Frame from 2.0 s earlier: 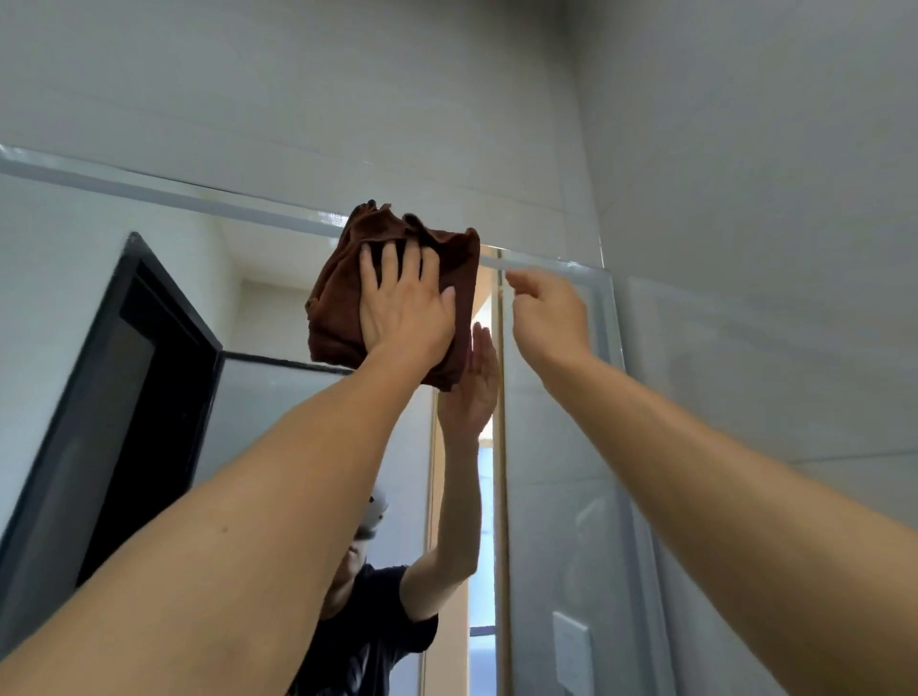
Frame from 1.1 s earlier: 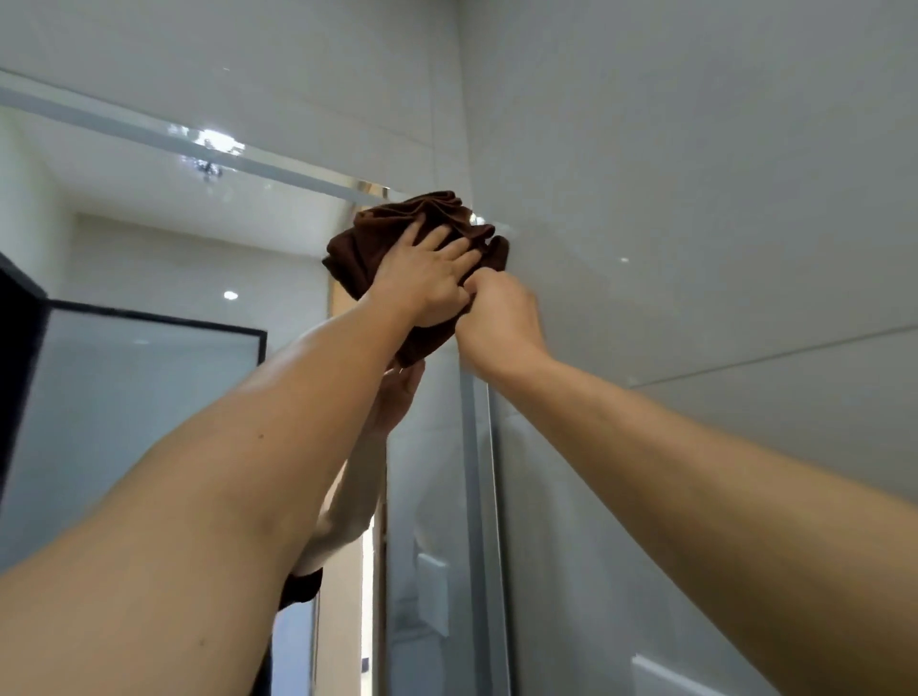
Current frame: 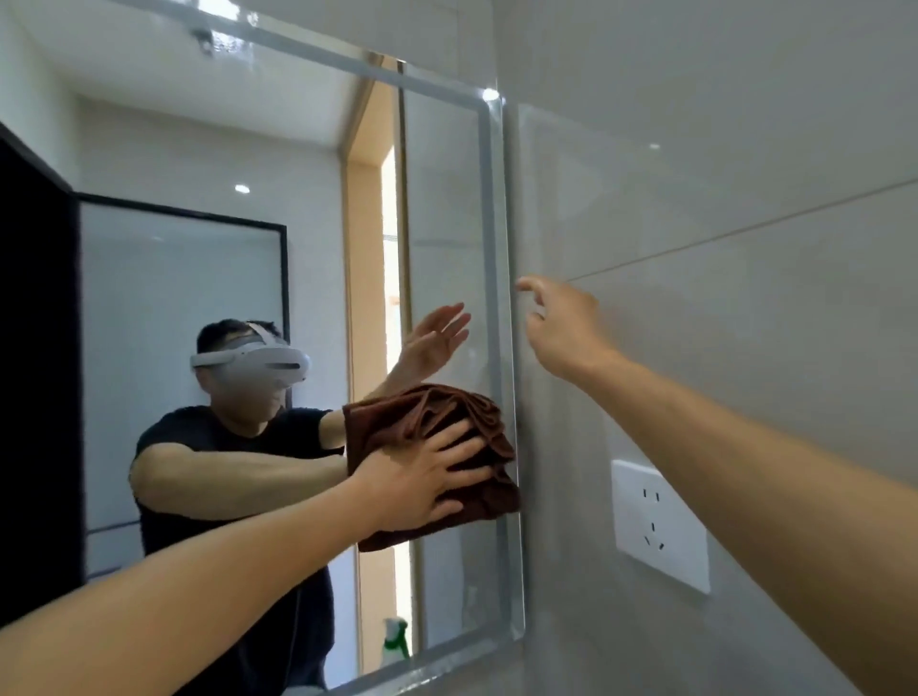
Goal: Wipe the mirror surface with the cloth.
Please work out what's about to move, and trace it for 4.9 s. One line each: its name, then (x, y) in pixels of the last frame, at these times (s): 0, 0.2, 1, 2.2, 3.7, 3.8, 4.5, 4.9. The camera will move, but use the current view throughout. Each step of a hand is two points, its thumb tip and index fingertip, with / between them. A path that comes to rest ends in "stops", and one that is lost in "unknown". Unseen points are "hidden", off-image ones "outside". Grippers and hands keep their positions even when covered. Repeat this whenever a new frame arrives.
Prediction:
brown cloth: (432, 464) (418, 371) (430, 514) (199, 629) (351, 557) (355, 640) (447, 437) (428, 454)
left hand: (459, 501)/(489, 465) (453, 395)/(472, 356) (460, 540)/(482, 493) (253, 652)/(277, 572) (389, 575)/(403, 512) (386, 671)/(417, 606) (481, 454)/(488, 402) (463, 477)/(485, 425)
right hand: (537, 310)/(520, 280) (545, 312)/(531, 289) (512, 354)/(497, 316) (459, 427)/(447, 383) (444, 357)/(442, 302) (470, 359)/(470, 307) (516, 339)/(511, 290) (535, 355)/(511, 319)

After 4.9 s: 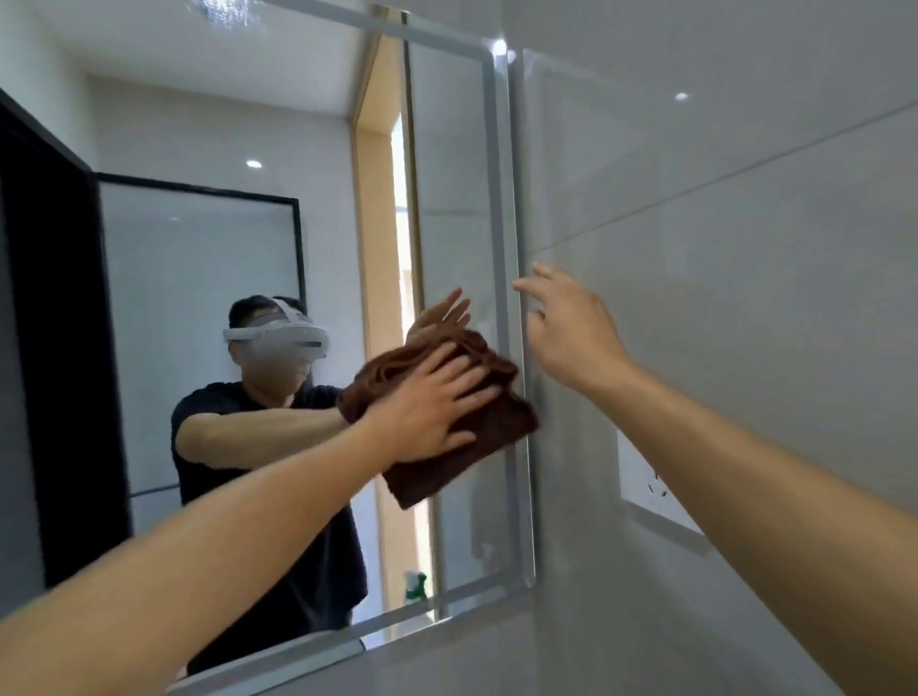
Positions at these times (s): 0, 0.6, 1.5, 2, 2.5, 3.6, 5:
brown cloth: (438, 412) (474, 575) (394, 295) (281, 51) (360, 153) (455, 132) (278, 68)
left hand: (472, 433)/(493, 384) (464, 627)/(490, 580) (423, 310)/(444, 264) (333, 39)/outside (404, 164)/(404, 110) (502, 129)/(493, 77) (331, 59)/outside
right hand: (539, 310)/(516, 276) (544, 340)/(519, 312) (473, 189)/(460, 161) (481, 148)/(467, 112) (495, 145)/(490, 123) (547, 156)/(521, 153) (365, 122)/(348, 78)

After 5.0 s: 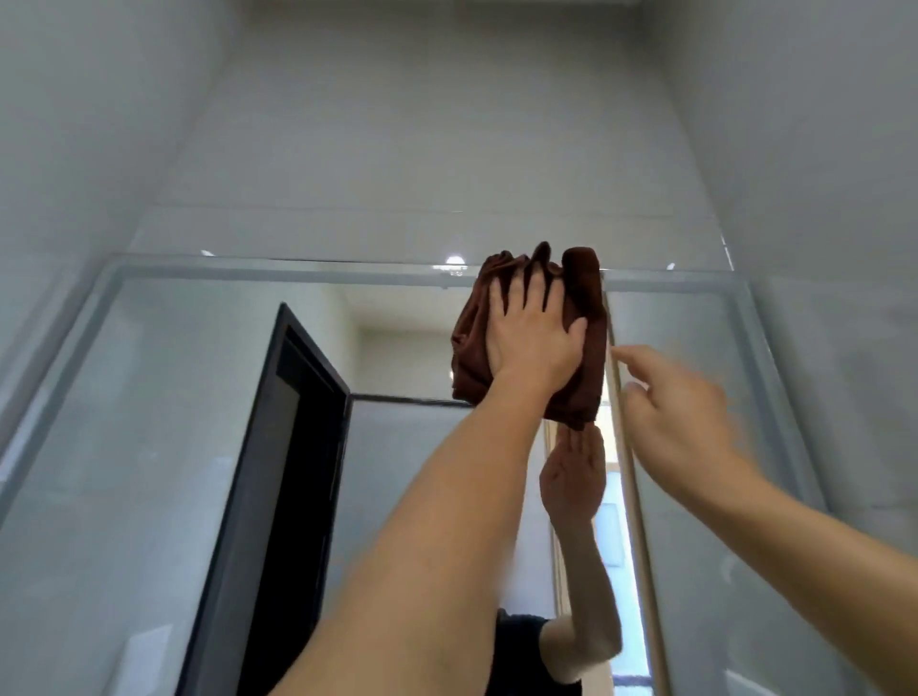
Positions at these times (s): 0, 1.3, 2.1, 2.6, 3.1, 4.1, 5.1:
brown cloth: (529, 333) (168, 362) (670, 451) (609, 430) (310, 430) (206, 614) outside
left hand: (578, 321)/(552, 278) (202, 335)/(170, 310) (704, 425)/(691, 378) (427, 344)/(446, 341) (125, 431)/(151, 408) outside outside
right hand: (635, 382)/(612, 343) (386, 393)/(364, 353) (780, 448)/(741, 410) (531, 398)/(558, 372) (240, 450)/(255, 389) (116, 643)/(123, 557) outside

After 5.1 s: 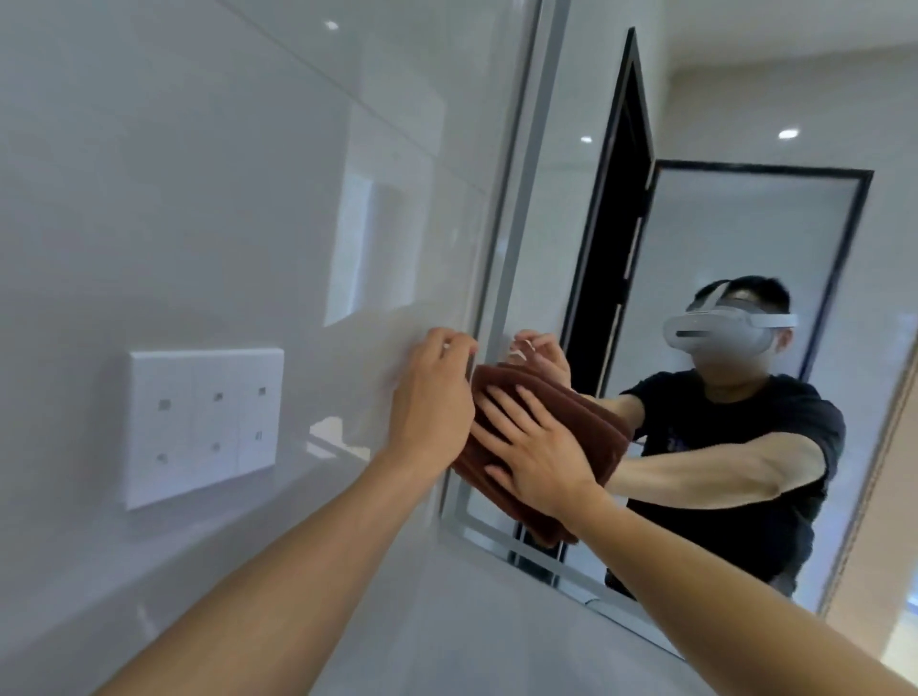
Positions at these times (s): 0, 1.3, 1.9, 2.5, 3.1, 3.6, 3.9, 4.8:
brown cloth: (541, 448) (603, 497) (558, 537) (625, 390) (716, 493) (782, 475) (738, 623) (892, 603)
left hand: (450, 366)/(471, 347) (446, 389)/(469, 375) (497, 397)/(507, 387) (492, 343)/(490, 324) (586, 391)/(585, 371) (688, 356)/(673, 359) (702, 446)/(682, 447) (841, 418)/(820, 421)
right hand: (490, 465)/(474, 417) (554, 505)/(535, 450) (513, 547)/(500, 494) (567, 394)/(567, 337) (648, 489)/(639, 429) (701, 469)/(706, 405) (679, 618)/(664, 558) (799, 581)/(807, 516)

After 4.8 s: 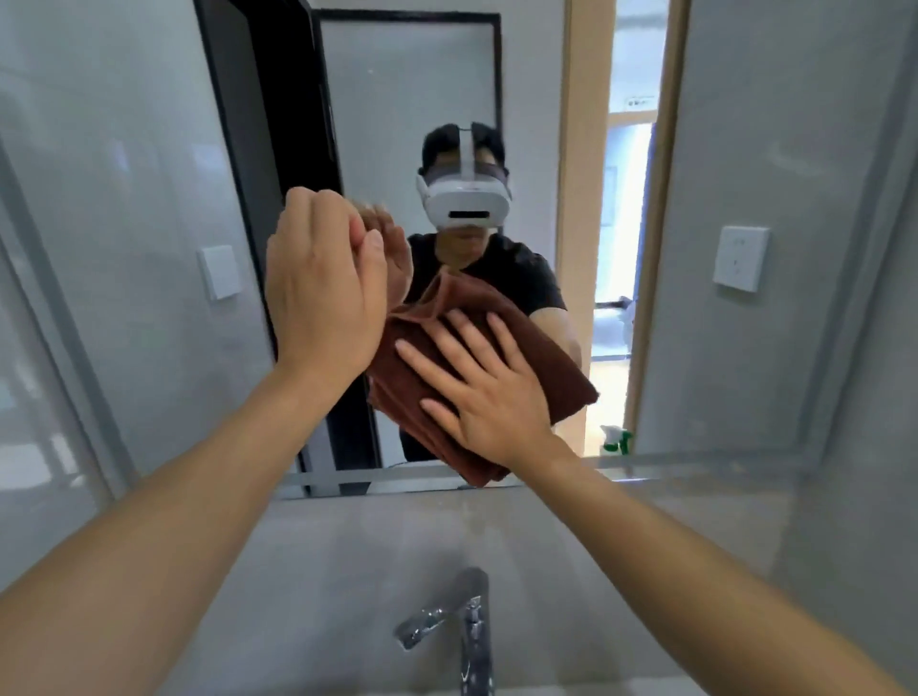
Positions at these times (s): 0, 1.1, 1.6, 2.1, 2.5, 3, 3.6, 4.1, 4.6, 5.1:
brown cloth: (478, 375) (598, 340) (752, 284) (529, 182) (534, 50) (399, 126) outside outside outside outside
left hand: (365, 234)/(356, 242) (493, 172)/(487, 104) (510, 184)/(516, 106) (269, 92)/outside (98, 45)/outside outside outside outside outside outside
right hand: (426, 389)/(411, 334) (545, 340)/(554, 280) (720, 257)/(763, 216) (467, 190)/(453, 107) (461, 21)/outside (350, 151)/(302, 71) outside outside outside outside

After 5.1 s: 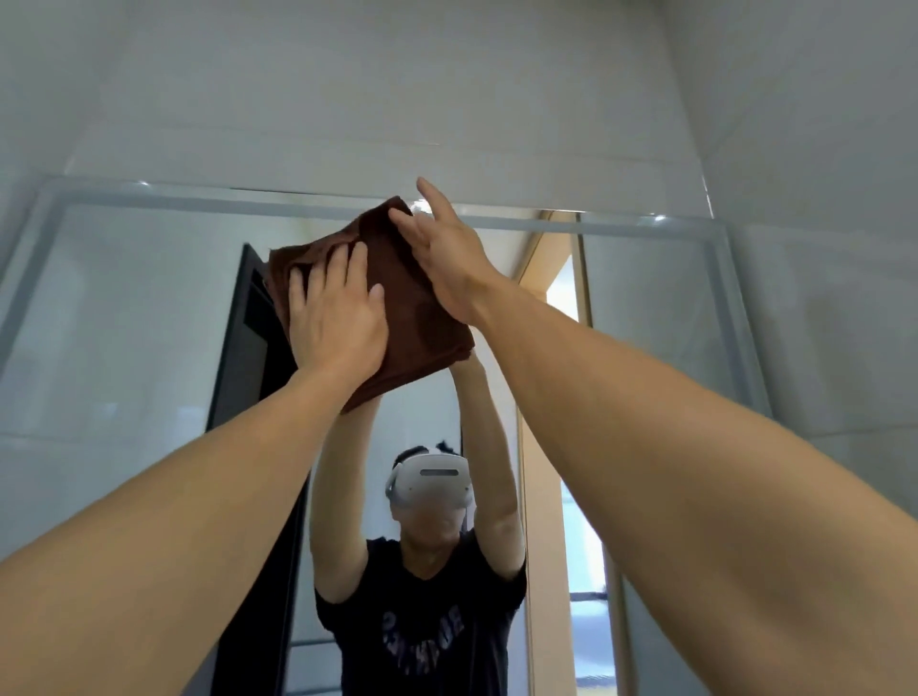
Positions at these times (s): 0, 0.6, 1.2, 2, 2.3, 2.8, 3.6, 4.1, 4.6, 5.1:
brown cloth: (373, 303) (535, 379) (653, 369) (710, 502) outside outside outside outside (446, 676) (180, 373)
left hand: (374, 285)/(354, 246) (594, 395)/(571, 330) (708, 390)/(704, 330) (823, 550)/(789, 462) outside outside outside outside/(281, 651) outside/(507, 595) (243, 359)/(200, 308)
right hand: (414, 218)/(417, 187) (653, 327)/(632, 297) (809, 365)/(763, 351) (833, 452)/(787, 437) (860, 630)/(795, 593) outside outside (466, 639)/(437, 628) (595, 535)/(565, 518) (540, 452)/(521, 435)

